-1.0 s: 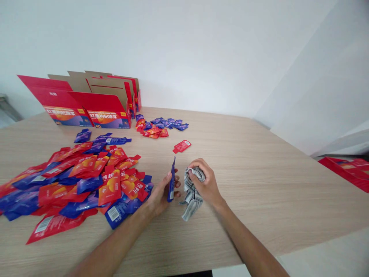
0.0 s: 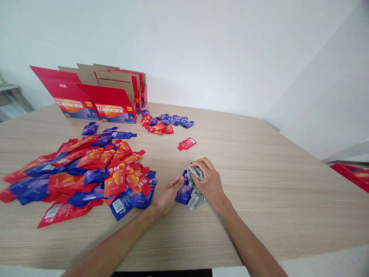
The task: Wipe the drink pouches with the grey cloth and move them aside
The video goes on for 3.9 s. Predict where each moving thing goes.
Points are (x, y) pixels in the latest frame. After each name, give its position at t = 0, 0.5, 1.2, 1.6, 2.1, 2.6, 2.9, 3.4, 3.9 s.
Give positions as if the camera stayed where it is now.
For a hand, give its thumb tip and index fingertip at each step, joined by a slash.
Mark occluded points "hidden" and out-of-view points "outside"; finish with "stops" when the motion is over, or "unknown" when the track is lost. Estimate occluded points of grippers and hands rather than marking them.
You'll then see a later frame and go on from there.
grey striped cloth: (196, 189) (190, 199) (190, 198) (191, 188) (189, 192) (190, 191) (191, 191) (200, 179) (200, 183)
blue drink pouch: (185, 189) (180, 177) (180, 175) (150, 154) (82, 144) hidden hidden hidden hidden
red drink pouch: (187, 144) (187, 144) (187, 144) (187, 144) (187, 144) (187, 144) (187, 144) (190, 143) (187, 161)
left hand: (186, 176)/(190, 176) (180, 172)/(181, 171) (178, 170)/(180, 168) (144, 145)/(146, 148) (83, 135)/(76, 137) (99, 132)/(94, 131) (161, 148)/(162, 143) (192, 147)/(187, 142) (190, 162)/(186, 166)
right hand: (193, 172)/(189, 168) (182, 183)/(178, 179) (181, 185)/(178, 181) (189, 176)/(185, 172) (187, 176)/(183, 172) (185, 177)/(183, 174) (186, 177)/(184, 173) (199, 165)/(196, 161) (197, 165)/(195, 160)

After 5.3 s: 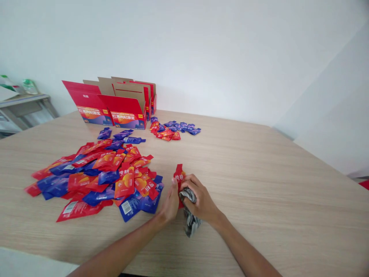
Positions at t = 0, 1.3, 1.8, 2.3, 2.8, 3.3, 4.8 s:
grey striped cloth: (190, 211) (197, 204) (190, 213) (193, 214) (202, 201) (194, 204) (197, 202)
red drink pouch: (179, 185) (188, 203) (184, 195) (181, 187) (179, 181) (186, 183) (188, 193)
left hand: (176, 176)/(188, 181) (192, 189)/(199, 191) unknown
right hand: (185, 196)/(180, 192) (194, 184)/(189, 181) (184, 196)/(178, 193) (184, 198)/(178, 194) (201, 179)/(198, 178) (190, 189)/(185, 186) (194, 184)/(189, 182)

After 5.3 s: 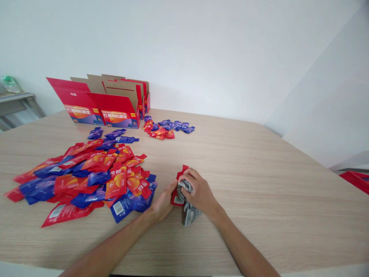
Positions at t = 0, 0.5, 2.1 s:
grey striped cloth: (189, 202) (185, 215) (186, 215)
red drink pouch: (179, 188) (170, 174) hidden
left hand: (180, 179)/(184, 182) (168, 167)/(175, 170) (135, 145)/(133, 140)
right hand: (183, 186)/(178, 184) (174, 202)/(170, 200) (172, 205)/(170, 200)

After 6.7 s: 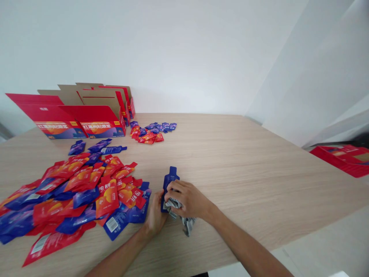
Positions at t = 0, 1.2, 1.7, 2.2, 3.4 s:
grey striped cloth: (181, 214) (188, 202) (182, 219) (184, 208) (182, 205)
blue drink pouch: (170, 189) (169, 194) (163, 188) hidden (168, 204)
left hand: (165, 190)/(166, 194) (167, 181)/(173, 178) (164, 180)/(171, 177) unknown
right hand: (169, 204)/(167, 200) (183, 187)/(179, 185) (167, 210)/(164, 206) (174, 191)/(170, 188) (173, 191)/(170, 188)

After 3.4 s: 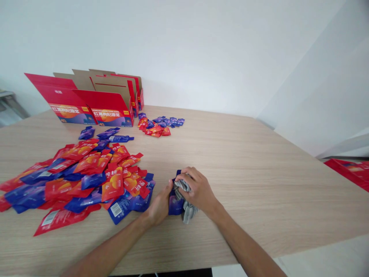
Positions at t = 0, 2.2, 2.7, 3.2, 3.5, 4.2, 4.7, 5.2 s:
grey striped cloth: (186, 200) (186, 197) (187, 196) (189, 193) (188, 195) (181, 209) (185, 202) (182, 207)
blue drink pouch: (176, 197) hidden (48, 157) stops
red drink pouch: hidden hidden hidden (145, 121) (151, 127) (163, 173) (168, 183) (169, 187)
right hand: (178, 185)/(175, 182) (180, 183)/(177, 179) (180, 184)/(177, 179) (182, 182)/(180, 177) (182, 182)/(180, 177) (170, 199)/(164, 191) (179, 189)/(173, 187) (173, 197)/(170, 193)

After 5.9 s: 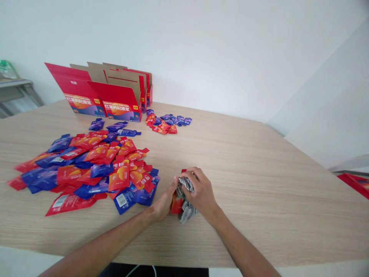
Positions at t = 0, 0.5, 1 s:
grey striped cloth: (187, 199) (182, 210) (186, 199)
red drink pouch: (178, 197) (173, 181) (178, 193)
left hand: (181, 175)/(189, 182) (171, 168)/(182, 173) (177, 174)/(184, 180)
right hand: (184, 181)/(179, 179) (173, 194)/(170, 190) (182, 184)/(178, 181)

